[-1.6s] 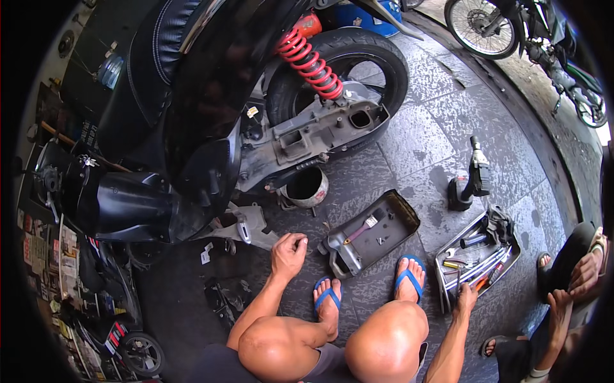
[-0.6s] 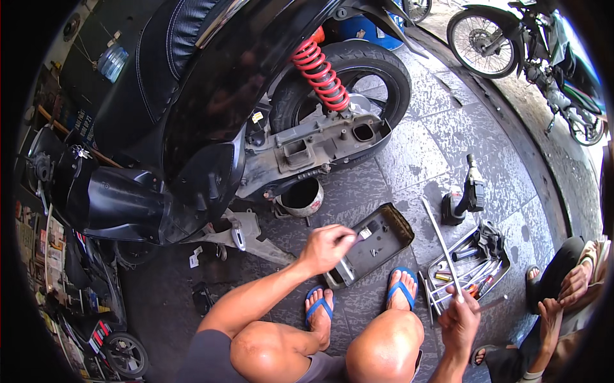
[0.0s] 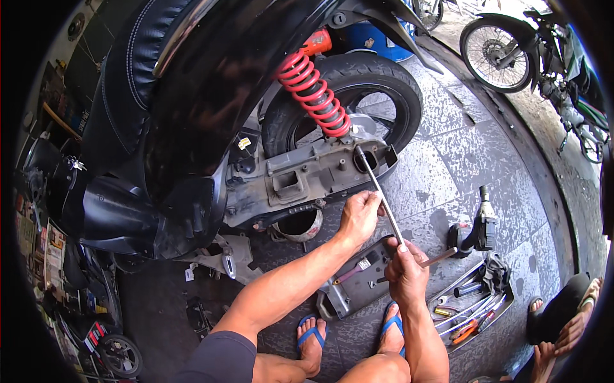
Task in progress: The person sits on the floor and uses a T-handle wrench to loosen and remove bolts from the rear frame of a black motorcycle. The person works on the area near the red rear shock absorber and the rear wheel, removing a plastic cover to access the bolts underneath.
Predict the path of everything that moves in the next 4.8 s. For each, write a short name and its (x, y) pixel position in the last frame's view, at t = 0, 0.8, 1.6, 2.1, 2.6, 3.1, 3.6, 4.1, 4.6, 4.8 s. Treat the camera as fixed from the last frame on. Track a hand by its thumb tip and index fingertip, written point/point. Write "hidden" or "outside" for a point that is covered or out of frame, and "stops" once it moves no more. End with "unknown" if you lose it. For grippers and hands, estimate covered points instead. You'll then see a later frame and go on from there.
steel T-handle socket wrench: (385, 205) (385, 200) (398, 211) (392, 211) (389, 205) (390, 206) (389, 206) (407, 236) (419, 301) (419, 312)
left hand: (379, 192)/(383, 207) (474, 257)/(450, 270) (412, 223)/(417, 252) (411, 223)/(412, 247) (411, 224)/(411, 245) (412, 217)/(409, 231) (407, 216)/(408, 229) (427, 255)/(425, 268) (430, 301)/(433, 308) (383, 268)/(396, 277)
right hand: (403, 244)/(392, 241) (393, 246)/(392, 242) (418, 280)/(419, 265) (434, 272)/(437, 253) (386, 303)/(387, 285) (383, 321)/(381, 321) (392, 321)/(392, 319) (435, 314)/(434, 311) (450, 328)/(440, 331) (450, 333)/(441, 335)

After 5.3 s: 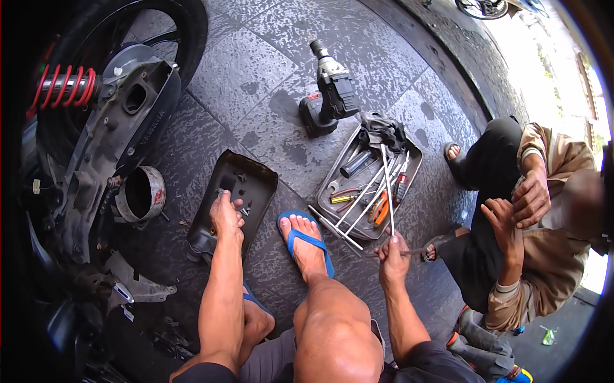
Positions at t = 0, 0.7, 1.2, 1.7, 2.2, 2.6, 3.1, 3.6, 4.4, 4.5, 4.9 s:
steel T-handle socket wrench: (390, 198) (385, 185) hidden hidden hidden hidden hidden hidden hidden hidden hidden
steel T-handle socket wrench: (363, 194) (363, 194) (372, 190) (319, 147) (148, 184) (146, 188) (147, 187) (136, 182) (144, 181) stops
left hand: (226, 191)/(229, 194) (234, 189)/(238, 192) (247, 183)/(251, 186) (221, 148)/(259, 145) (130, 157)/(153, 165) (127, 161)/(155, 167) (218, 256)/(209, 255) (244, 232)/(245, 208) (186, 192)/(203, 206) (180, 187)/(197, 203) (172, 180)/(186, 198)
right hand: (395, 235)/(386, 229) (375, 219)/(388, 209) (361, 193)/(360, 194) (347, 175)/(320, 178) (180, 208)/(166, 200) (174, 210)/(159, 205) (175, 180)/(160, 196) (162, 313)/(178, 299) (262, 254)/(259, 234) (279, 243)/(292, 231) (273, 245)/(272, 236)

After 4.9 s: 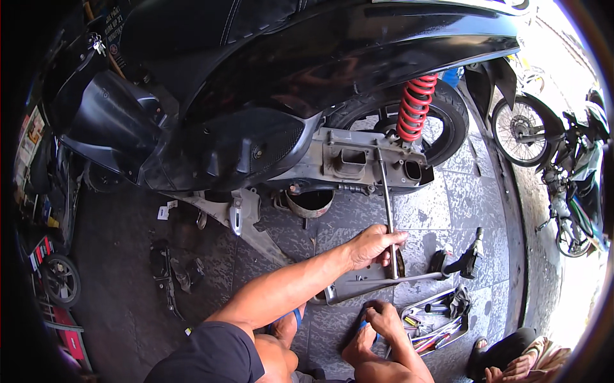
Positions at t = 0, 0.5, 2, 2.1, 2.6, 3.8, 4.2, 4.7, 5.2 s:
steel T-handle socket wrench: (390, 214) (390, 215) (388, 214) (388, 214) (355, 238) (333, 214) (335, 209) (338, 210) (343, 212)
left hand: (407, 232)/(399, 246) (404, 227)/(398, 241) (398, 210)/(394, 227) (396, 208)/(393, 227) (362, 232)/(362, 256) (340, 194)/(342, 218) (336, 286)/(331, 280) (367, 286)/(359, 284) (360, 289)/(355, 276)
right hand: (370, 309)/(368, 305) (370, 304)/(365, 298) (418, 283)/(415, 284) (431, 275)/(427, 276) (386, 155)/(393, 159) (393, 263)/(370, 267) (414, 253)/(392, 274) (272, 295)/(289, 293) (384, 239)/(372, 249)

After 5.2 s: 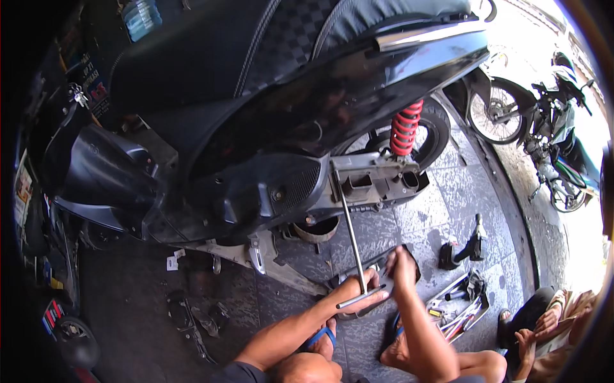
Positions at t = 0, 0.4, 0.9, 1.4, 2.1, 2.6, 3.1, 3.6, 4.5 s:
steel T-handle socket wrench: (351, 233) (339, 234) (341, 231) (329, 230) (348, 239) (340, 239) (342, 231) (345, 237) (344, 238)
left hand: (384, 295)/(375, 286) (355, 301)/(336, 295) (362, 289)/(356, 288) (352, 286)/(349, 283) (377, 287)/(379, 273) (360, 258)/(368, 270) (356, 248)/(346, 263) (347, 297)/(333, 295) (348, 290)/(338, 289)
right hand: (392, 248)/(383, 259) (395, 266)/(388, 274) (336, 284)/(342, 293) (375, 262)/(367, 268) (367, 290)/(357, 302) (334, 292)/(354, 270) (345, 278)/(352, 269) (391, 272)/(382, 262) (402, 252)/(389, 266)

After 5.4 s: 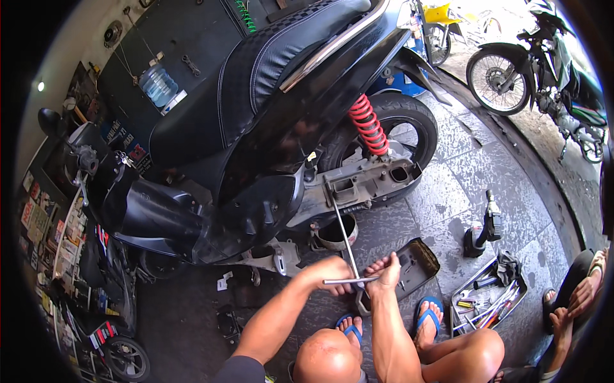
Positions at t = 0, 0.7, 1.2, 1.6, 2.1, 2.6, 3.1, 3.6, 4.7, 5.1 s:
left hand: (358, 269)/(356, 278) (381, 284)/(387, 271) (362, 241)/(375, 254) (363, 244)/(369, 253) (368, 289)/(364, 288) (358, 290)/(351, 285) (353, 281)/(347, 270) (374, 288)/(365, 285) (367, 242)/(383, 250) (367, 240)/(383, 247)
right hand: (398, 252)/(388, 261) (368, 274)/(360, 289) (347, 280)/(364, 260) (350, 268)/(352, 266) (375, 278)/(377, 262) (406, 241)/(406, 252) (401, 249)/(397, 254) (365, 237)/(364, 250) (364, 279)/(357, 254) (373, 286)/(365, 285)

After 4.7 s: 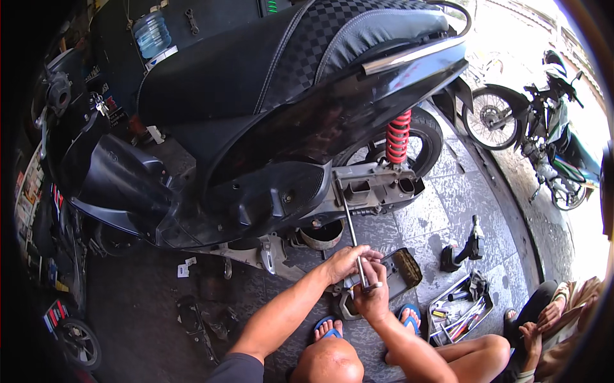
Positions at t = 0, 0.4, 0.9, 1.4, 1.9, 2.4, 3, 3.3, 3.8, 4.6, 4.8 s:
right hand: (362, 286)/(363, 260) (374, 293)/(364, 292) (373, 293)/(368, 289) (360, 286)/(367, 266) (376, 292)/(362, 292) (365, 294)/(367, 284) (352, 287)/(366, 267) (353, 283)/(359, 275) (420, 257)/(407, 261) (353, 289)/(361, 266) (366, 292)/(371, 282)

